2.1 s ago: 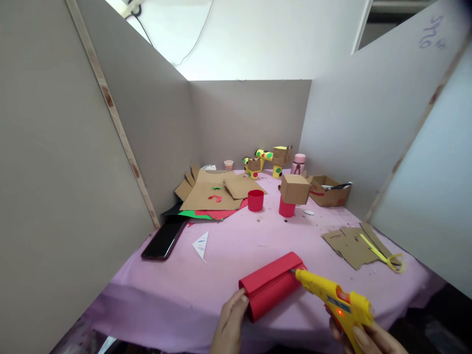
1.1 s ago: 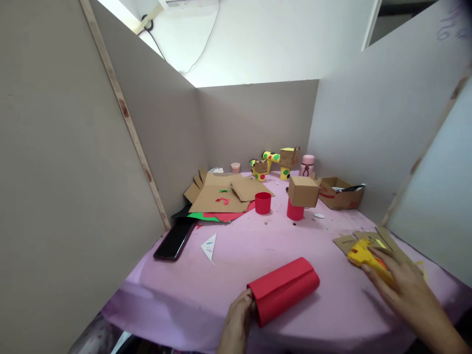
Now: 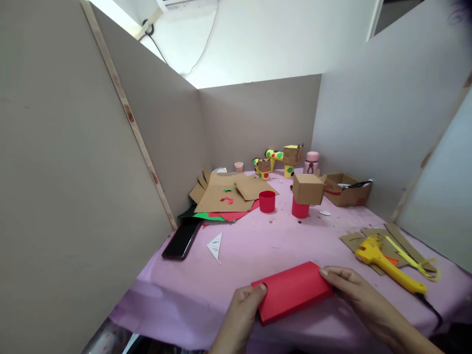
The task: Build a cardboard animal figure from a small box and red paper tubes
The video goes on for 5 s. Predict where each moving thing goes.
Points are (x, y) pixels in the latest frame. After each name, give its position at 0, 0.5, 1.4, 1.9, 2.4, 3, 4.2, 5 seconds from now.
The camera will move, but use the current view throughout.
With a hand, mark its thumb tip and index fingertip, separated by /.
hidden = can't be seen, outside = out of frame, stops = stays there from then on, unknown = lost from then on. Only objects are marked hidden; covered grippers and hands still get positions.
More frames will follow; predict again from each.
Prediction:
long red paper tube: (292, 291) (294, 294) (292, 289) (288, 285) (295, 279) (297, 283) (298, 283) (298, 279)
left hand: (270, 283)/(277, 310) (280, 300)/(291, 299) (275, 291)/(283, 284) (284, 294)/(278, 277) (272, 289)/(263, 265) (262, 282)/(258, 262) (272, 280)/(279, 253) (292, 288)/(292, 266)
right hand: (319, 268)/(319, 284) (319, 270)/(322, 286) (315, 276)/(312, 287) (312, 285)/(300, 285) (318, 282)/(305, 278) (317, 281)/(307, 281) (316, 283)/(303, 276) (318, 300)/(304, 280)

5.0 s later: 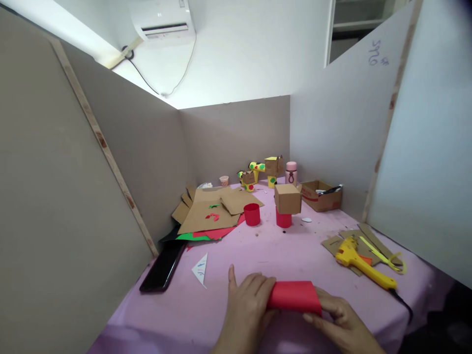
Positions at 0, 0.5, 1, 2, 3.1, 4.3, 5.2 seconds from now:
long red paper tube: (285, 296) (280, 291) (286, 309) (279, 295) (277, 285) (277, 276) (275, 287)
left hand: (279, 308)/(278, 282) (241, 283)/(232, 268) (257, 320)/(249, 292) (235, 290)/(234, 273) (243, 305)/(261, 300) (250, 285)/(256, 292) (265, 294)/(254, 273)
right hand: (303, 317)/(289, 296) (307, 309)/(292, 297) (314, 335)/(299, 330) (319, 291)/(308, 283) (316, 305)/(288, 294) (306, 288)/(297, 292) (295, 295)/(284, 288)

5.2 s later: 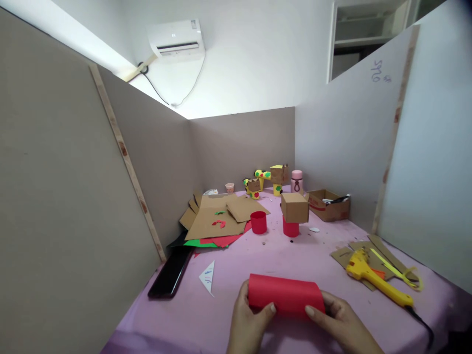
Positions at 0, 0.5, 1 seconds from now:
long red paper tube: (285, 296) (284, 290) (288, 308)
left hand: (276, 302)/(263, 282) (267, 301)/(264, 292) (246, 328)/(265, 325)
right hand: (307, 305)/(295, 298) (308, 307)/(294, 298) (333, 335)/(307, 319)

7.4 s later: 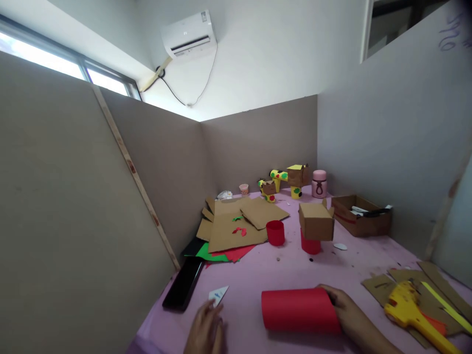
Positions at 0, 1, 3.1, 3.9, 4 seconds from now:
long red paper tube: (301, 311) (302, 312) (304, 284) (274, 259) (273, 260)
white paper triangle: (218, 295) (218, 268) (219, 254) stops
left hand: (219, 316)/(217, 298) (205, 285)/(216, 274) (279, 272)/(284, 265) (261, 246)/(262, 242) (260, 246)/(261, 241)
right hand: (318, 310)/(315, 308) (315, 306)/(314, 303) (309, 269)/(309, 263) (328, 228)/(346, 218) (325, 228)/(345, 215)

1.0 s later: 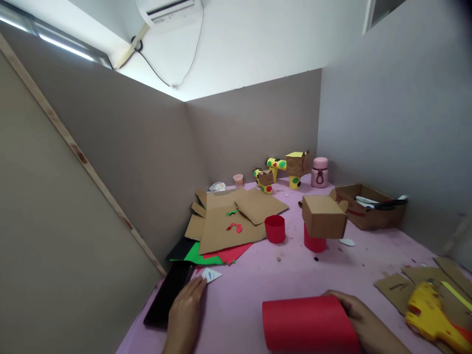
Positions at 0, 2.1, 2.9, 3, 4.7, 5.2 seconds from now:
long red paper tube: (310, 325) (312, 292) (274, 260) (273, 261) (264, 247) (252, 249)
white paper triangle: (210, 275) (210, 263) (210, 263) (210, 263) (210, 263) hidden
small closed cardboard box: (324, 217) (324, 217) (324, 217) (324, 217) (322, 214) (352, 207)
left hand: (195, 296)/(208, 281) (283, 280)/(287, 270) (260, 249)/(260, 242) (259, 248)/(259, 241) (250, 242)/(250, 238) (233, 239)/(233, 239)
right hand: (328, 323)/(326, 319) (321, 279)/(319, 268) (341, 228)/(360, 213) (337, 226)/(359, 209) (319, 222)/(337, 201) (374, 207)/(350, 202)

